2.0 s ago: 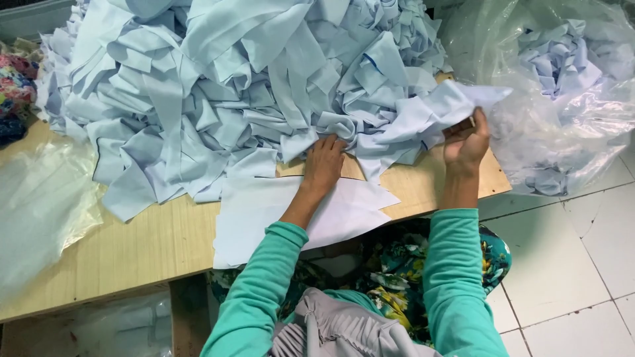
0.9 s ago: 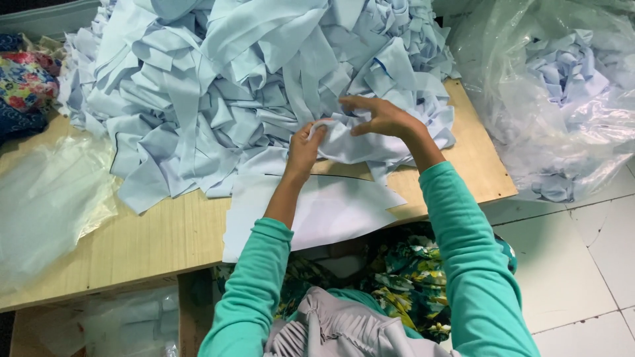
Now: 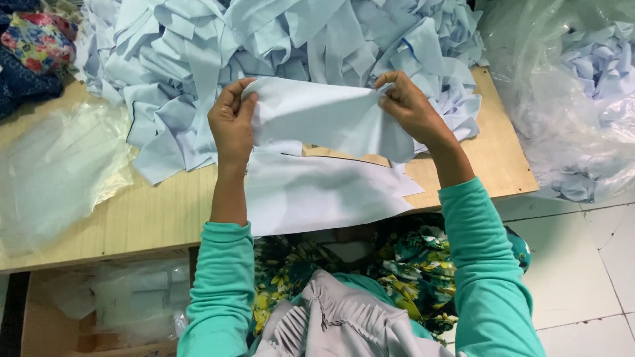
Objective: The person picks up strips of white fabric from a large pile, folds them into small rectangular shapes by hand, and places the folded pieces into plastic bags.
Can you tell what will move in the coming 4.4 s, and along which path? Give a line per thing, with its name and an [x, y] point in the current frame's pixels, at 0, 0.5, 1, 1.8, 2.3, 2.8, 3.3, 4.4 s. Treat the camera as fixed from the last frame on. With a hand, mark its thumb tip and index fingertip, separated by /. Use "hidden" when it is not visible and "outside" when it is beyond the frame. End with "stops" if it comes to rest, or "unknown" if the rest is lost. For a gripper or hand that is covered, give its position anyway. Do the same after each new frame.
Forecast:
tapered white fabric strip: [325, 117] [321, 184] [318, 190] [318, 185] [318, 186] [315, 187] [320, 187] [317, 178]
wide white fabric piece with dark edge: [322, 193] [322, 193] [322, 193] [322, 193] [322, 193] [322, 193] [314, 220] [307, 200]
left hand: [254, 93]/[252, 81] [235, 156]/[232, 143] [246, 182]/[244, 166] [246, 176]/[243, 160] [245, 178]/[242, 162] [231, 188]/[231, 177] [262, 240]/[270, 213] [259, 203]/[259, 199]
right hand: [386, 102]/[379, 83] [379, 163]/[368, 154] [378, 180]/[371, 164] [381, 173]/[377, 161] [389, 178]/[386, 163] [405, 184]/[411, 173] [356, 226]/[352, 207] [354, 210]/[354, 206]

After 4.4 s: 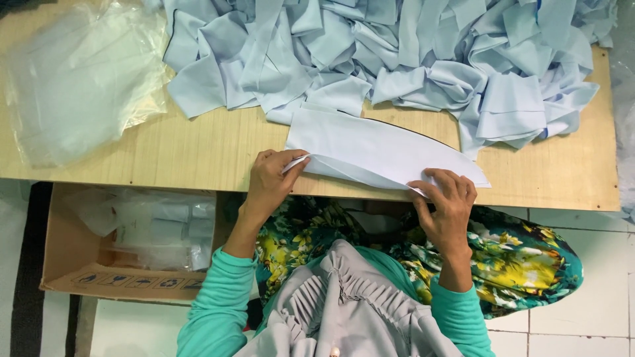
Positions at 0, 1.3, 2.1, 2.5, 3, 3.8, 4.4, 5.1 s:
tapered white fabric strip: [377, 147] [379, 141] [374, 138] [379, 142] [384, 145] [388, 145] [388, 145] [392, 150]
wide white fabric piece with dark edge: [365, 172] [372, 153] [367, 150] [374, 154] [383, 156] [388, 156] [388, 157] [394, 163]
left hand: [307, 161]/[306, 157] [312, 136]/[307, 133] [332, 166]/[338, 155] [333, 173]/[341, 163] [333, 179]/[341, 168] [360, 198]/[362, 173] [362, 198]/[362, 171] [402, 212]/[404, 176]
right hand: [410, 191]/[411, 187] [364, 176]/[360, 170] [364, 168]/[361, 158] [370, 174]/[368, 170] [388, 185]/[385, 178] [382, 191]/[388, 173] [385, 190]/[389, 173] [426, 187]/[433, 173]

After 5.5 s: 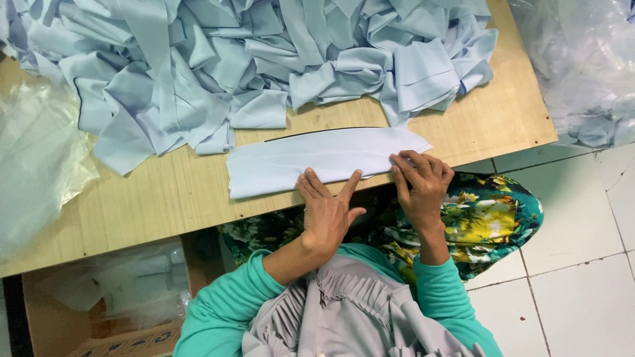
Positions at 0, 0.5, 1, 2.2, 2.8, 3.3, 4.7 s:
tapered white fabric strip: [325, 150] [323, 151] [319, 151] [310, 153] stops
wide white fabric piece with dark edge: [325, 163] [323, 163] [319, 163] [308, 164] stops
left hand: [364, 211]/[358, 169] [361, 215]/[360, 168] [360, 216]/[360, 168] [356, 217]/[366, 162] [354, 217]/[360, 163] [355, 218]/[358, 161] [359, 211]/[356, 156]
right hand: [394, 166]/[393, 155] [395, 156]/[422, 145] [401, 153]/[408, 153] [384, 164]/[390, 136] [373, 168]/[391, 136] [368, 169]/[383, 137] [364, 164]/[386, 163]

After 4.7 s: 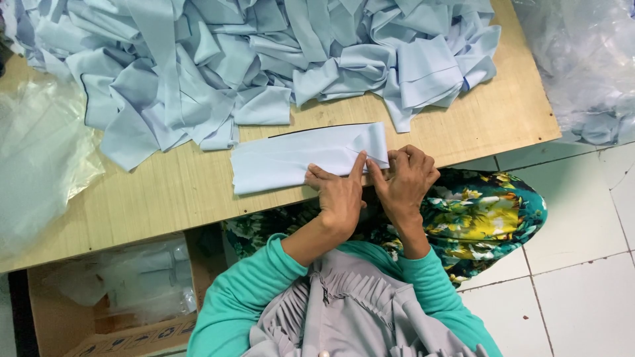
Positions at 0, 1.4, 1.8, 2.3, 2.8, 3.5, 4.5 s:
tapered white fabric strip: [311, 149] [300, 150] [300, 152] [298, 151] [297, 151] [291, 151] [291, 149]
wide white fabric piece with dark edge: [309, 160] [299, 163] [299, 164] [297, 163] [296, 163] [288, 166] [284, 166]
left hand: [362, 208]/[360, 152] [348, 181]/[338, 180] [346, 187]/[329, 152] [349, 184]/[334, 156] [347, 180]/[338, 164] [338, 156]/[324, 152] [342, 169]/[332, 157]
right hand: [368, 160]/[390, 159] [364, 168]/[367, 161] [365, 167]/[363, 166] [362, 167]/[358, 165] [356, 169]/[355, 164] [347, 176]/[348, 166] [345, 172]/[346, 164]

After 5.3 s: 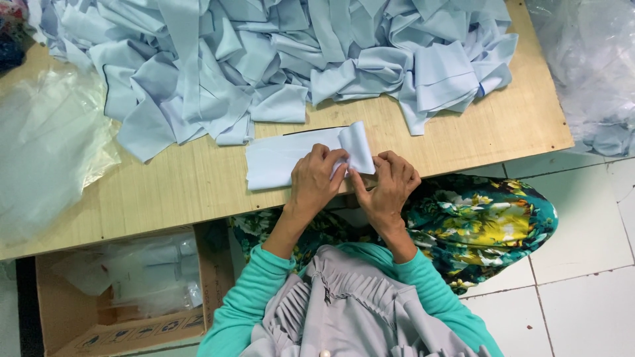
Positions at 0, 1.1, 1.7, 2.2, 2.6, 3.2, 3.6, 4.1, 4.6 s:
tapered white fabric strip: [304, 146] [284, 149] [283, 150] [278, 151] [293, 153] [291, 153] [290, 152] [308, 163] [305, 168]
wide white fabric piece with dark edge: [296, 162] [290, 164] [284, 163] [279, 165] [294, 163] [293, 162] [290, 159] [308, 167] [305, 172]
left hand: [346, 165]/[344, 156] [325, 142]/[330, 152] [332, 139]/[336, 134] [313, 142]/[313, 127] [327, 182]/[330, 171] [343, 183]/[327, 174] [341, 192]/[322, 182] [323, 207]/[321, 200] [319, 209]/[311, 196]
right hand: [350, 168]/[373, 165] [350, 174]/[344, 168] [337, 176]/[341, 170] [336, 172]/[340, 169] [337, 173]/[339, 171] [351, 159]/[335, 159] [345, 168]/[336, 168] [341, 195]/[331, 190] [336, 189]/[330, 182]

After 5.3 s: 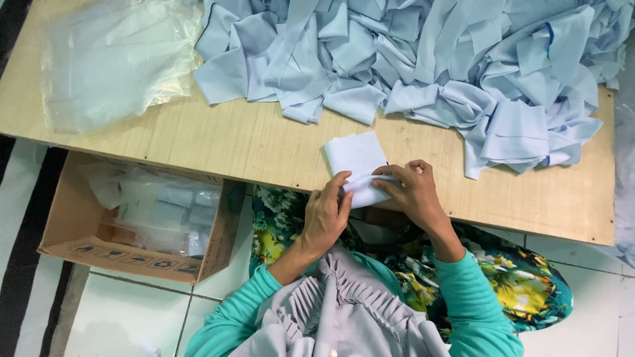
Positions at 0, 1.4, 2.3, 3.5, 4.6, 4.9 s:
left hand: [351, 192]/[351, 172] [348, 186]/[355, 161] [348, 184]/[355, 154] [350, 185]/[352, 154] [347, 186]/[355, 160] [346, 178]/[354, 158]
right hand: [377, 184]/[378, 176] [374, 177]/[376, 167] [357, 149]/[365, 147] [357, 157]/[366, 154] [364, 204]/[362, 172] [367, 196]/[365, 178]

